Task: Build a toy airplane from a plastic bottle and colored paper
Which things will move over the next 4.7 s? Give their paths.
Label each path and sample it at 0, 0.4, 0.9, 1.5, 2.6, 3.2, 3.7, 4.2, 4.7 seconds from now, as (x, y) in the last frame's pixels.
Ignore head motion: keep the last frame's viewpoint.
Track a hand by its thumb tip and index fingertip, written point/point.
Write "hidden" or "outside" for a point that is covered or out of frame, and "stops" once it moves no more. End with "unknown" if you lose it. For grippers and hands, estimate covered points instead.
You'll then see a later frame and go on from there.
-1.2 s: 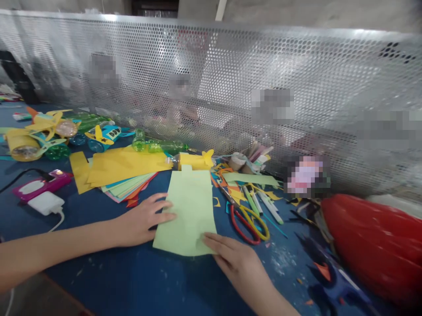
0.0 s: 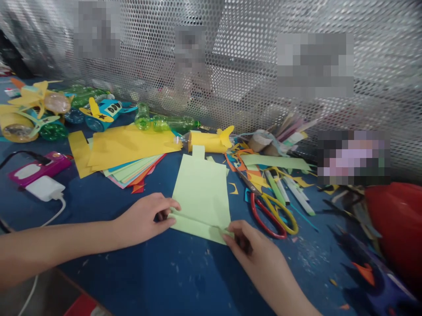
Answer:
light green paper sheet: (201, 197) (201, 198) (202, 197) (202, 197) (202, 197) (201, 198) (201, 197) (202, 197) (234, 189)
left hand: (173, 219)/(179, 213) (174, 219)/(179, 210) (174, 219)/(180, 219) (176, 233)/(192, 235) (172, 234)/(187, 237) (163, 221)/(164, 234) (167, 221)/(163, 228) (174, 214)/(185, 201) (240, 143)/(243, 142)
right hand: (227, 234)/(229, 234) (226, 232)/(229, 236) (227, 231)/(225, 232) (228, 233)/(222, 234) (224, 255)/(218, 247) (241, 251)/(232, 257) (226, 240)/(219, 218) (244, 236)/(235, 232) (273, 222)/(270, 215)

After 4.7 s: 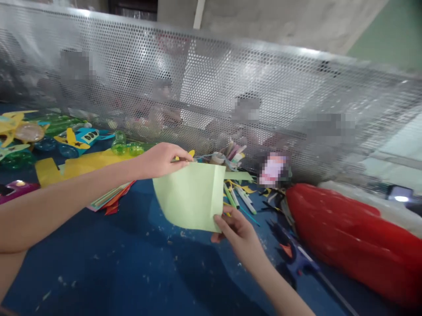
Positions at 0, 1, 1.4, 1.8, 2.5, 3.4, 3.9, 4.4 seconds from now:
light green paper sheet: (189, 196) (189, 202) (212, 191) (205, 195) (180, 165) (177, 148) (163, 149) (171, 159)
red and yellow scissors: (216, 207) (216, 207) (216, 207) (216, 207) (221, 211) (228, 212) (214, 219) (217, 219)
left hand: (188, 163)/(192, 163) (204, 256)/(195, 259) (211, 233)/(218, 213) (199, 200)/(203, 198) (191, 186)/(195, 190) (180, 163)/(182, 159) (182, 167)/(187, 166) (187, 176)/(192, 176)
right hand: (215, 216)/(216, 214) (224, 209)/(223, 208) (250, 200)/(248, 201) (229, 202)/(229, 200) (222, 215)/(226, 213) (239, 211)/(212, 216) (226, 233)/(201, 229) (229, 237)/(201, 224)

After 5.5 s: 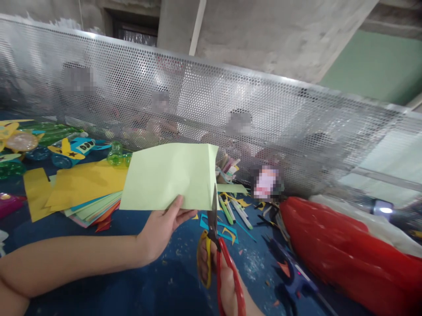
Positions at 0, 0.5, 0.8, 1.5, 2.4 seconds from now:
light green paper sheet: (170, 176) (171, 178) (170, 177) (178, 184) (180, 190)
left hand: (185, 195)/(191, 193) (183, 196)/(191, 194) (184, 196)/(193, 195) (189, 205)/(198, 206) (191, 212)/(203, 218)

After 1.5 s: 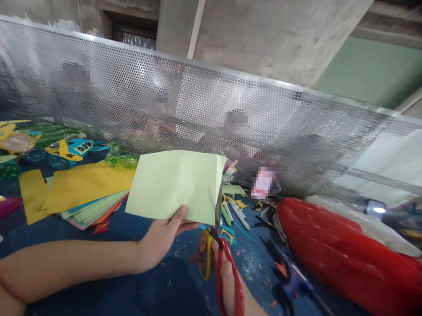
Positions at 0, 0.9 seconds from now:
left hand: (188, 206)/(196, 207) (190, 214)/(201, 220)

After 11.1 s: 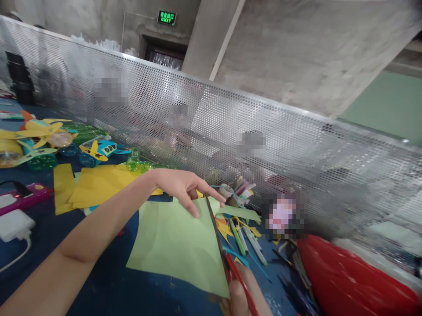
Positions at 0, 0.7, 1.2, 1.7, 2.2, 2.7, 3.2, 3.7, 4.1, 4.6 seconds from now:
light green paper sheet: (177, 242) (177, 244) (174, 243) (170, 227) (140, 166) (118, 189) stops
red and yellow scissors: hidden hidden (283, 245) (254, 240) (245, 236) (242, 244) (261, 232) (235, 239) (233, 242) (232, 241)
light green paper strip: hidden hidden (225, 233) (220, 219) (215, 215) (215, 233) (216, 194) (218, 191) (219, 205) (217, 207)
left hand: (197, 220)/(227, 204) (198, 217)/(229, 198) (194, 216)/(227, 196) (189, 197)/(210, 183) (130, 136)/(133, 129) (211, 229)/(219, 217) (215, 197)/(214, 199) (218, 192)/(218, 196) (222, 206)/(217, 204) (222, 207)/(217, 207)

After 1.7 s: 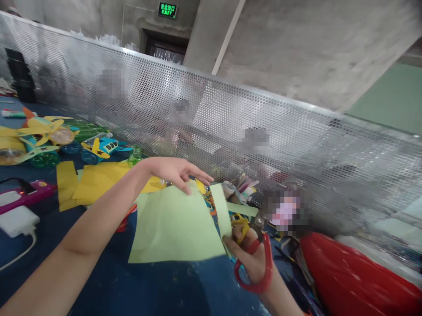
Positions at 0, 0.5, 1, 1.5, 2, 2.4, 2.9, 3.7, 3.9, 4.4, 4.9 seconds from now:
light green paper sheet: (173, 224) (142, 163) (120, 186) stops
red and yellow scissors: (257, 237) (248, 233) (244, 241) (265, 229) (237, 236) (235, 239) (235, 238) (230, 235) (230, 236) (232, 244) (232, 244)
light green paper strip: (222, 216) (218, 212) (217, 229) (219, 191) (221, 188) (221, 202) (220, 204) (204, 206) (205, 209) (198, 204) (141, 201)
left hand: (192, 194)/(212, 180) (131, 133)/(134, 126) (213, 226)/(221, 214) (217, 194)/(216, 196) (220, 189)/(220, 193) (225, 203)/(219, 201) (225, 204)/(219, 204) (209, 205)/(214, 200) (211, 212)/(214, 205) (213, 205)/(210, 203) (173, 191)/(178, 176)
right hand: (225, 234)/(239, 238) (223, 231)/(236, 235) (220, 248)/(231, 242) (260, 225)/(242, 227) (235, 234)/(231, 254) (232, 237)/(228, 258) (231, 236)/(229, 260) (235, 237)/(239, 242) (233, 235)/(234, 230) (230, 228)/(230, 230) (231, 229)/(232, 230)

